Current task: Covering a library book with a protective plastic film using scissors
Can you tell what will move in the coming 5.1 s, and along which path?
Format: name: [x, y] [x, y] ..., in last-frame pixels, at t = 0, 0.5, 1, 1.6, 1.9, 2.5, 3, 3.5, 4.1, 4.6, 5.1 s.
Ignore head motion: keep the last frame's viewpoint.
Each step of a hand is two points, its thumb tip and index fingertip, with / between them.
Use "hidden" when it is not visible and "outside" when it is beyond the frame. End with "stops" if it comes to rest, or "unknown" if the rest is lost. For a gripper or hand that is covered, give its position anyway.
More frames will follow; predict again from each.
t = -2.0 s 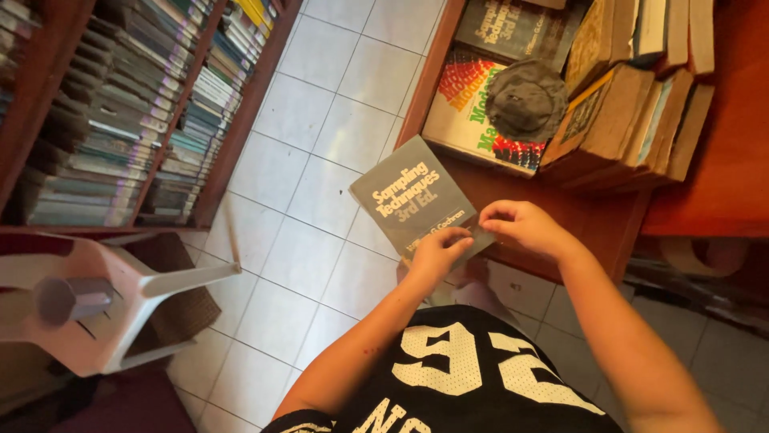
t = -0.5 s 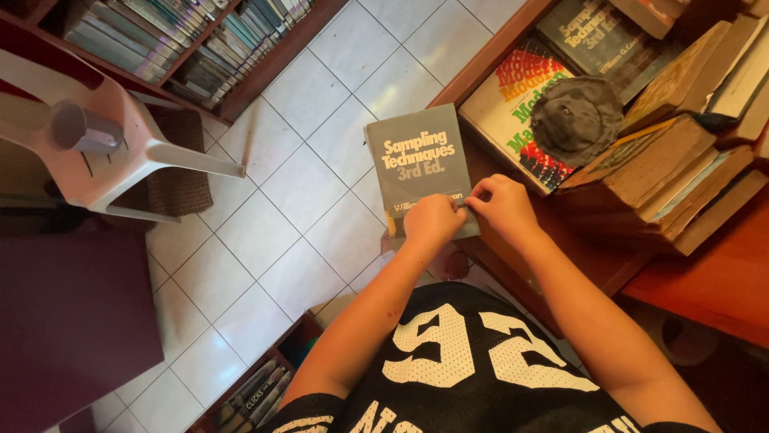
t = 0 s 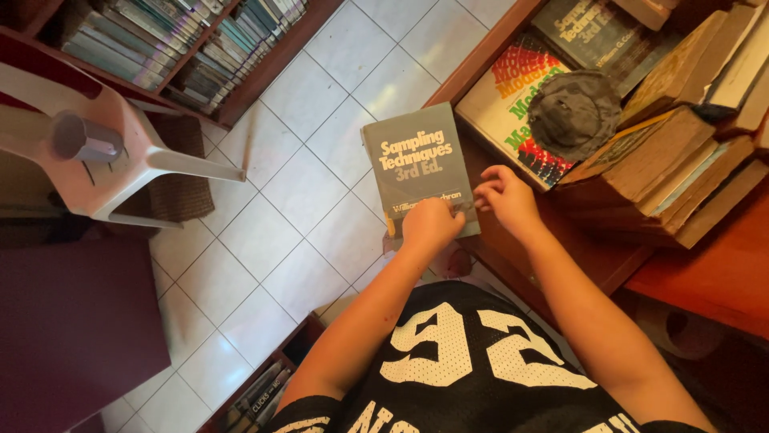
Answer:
left hand: [464, 220]/[452, 225] [457, 227]/[464, 204] [459, 228]/[456, 221] [459, 227]/[459, 209] [465, 219]/[455, 214] [458, 187]/[474, 178] [466, 188]/[465, 181] [469, 183]/[463, 182] [410, 190]/[422, 187] [363, 210]/[362, 199] [380, 207]/[374, 183]
right hand: [477, 191]/[480, 177] [477, 186]/[475, 179] [458, 205]/[472, 185] [479, 188]/[473, 183] [472, 216]/[483, 210] [477, 227]/[482, 208] [475, 207]/[479, 200] [477, 202]/[476, 197] [438, 208]/[432, 200] [415, 218]/[406, 208] [470, 202]/[473, 176]

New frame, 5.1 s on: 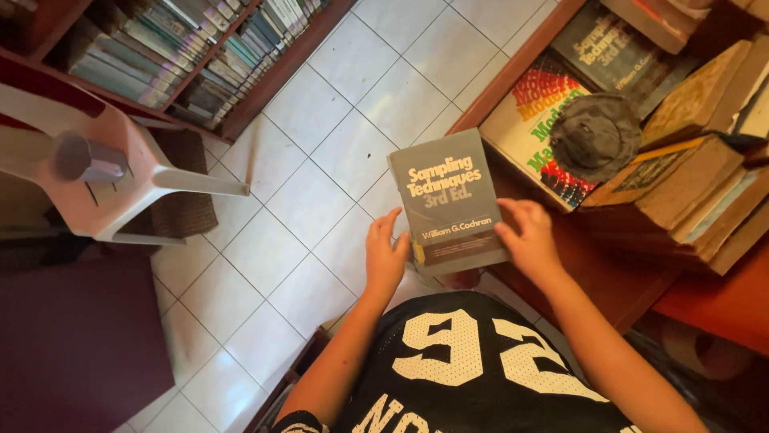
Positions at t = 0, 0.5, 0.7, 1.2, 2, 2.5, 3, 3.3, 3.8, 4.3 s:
grey Sampling Techniques book: [448, 201] [446, 203] [449, 202] [445, 203] [440, 205] [447, 202] [469, 219] [468, 234] [448, 234] [453, 206]
left hand: [410, 236]/[402, 211] [413, 237]/[400, 204] [423, 234]/[414, 217] [414, 233]/[410, 214] [408, 256]/[415, 239] [417, 268]/[417, 236] [422, 274]/[425, 242] [412, 284]/[421, 252] [395, 236]/[403, 219] [409, 159]/[411, 154]
right hand: [498, 227]/[500, 201] [490, 232]/[487, 202] [492, 232]/[504, 196] [487, 232]/[495, 204] [475, 252]/[485, 217] [437, 253]/[435, 226] [462, 257]/[450, 239] [529, 226]/[531, 201] [506, 198]/[509, 181] [496, 181]/[508, 163]

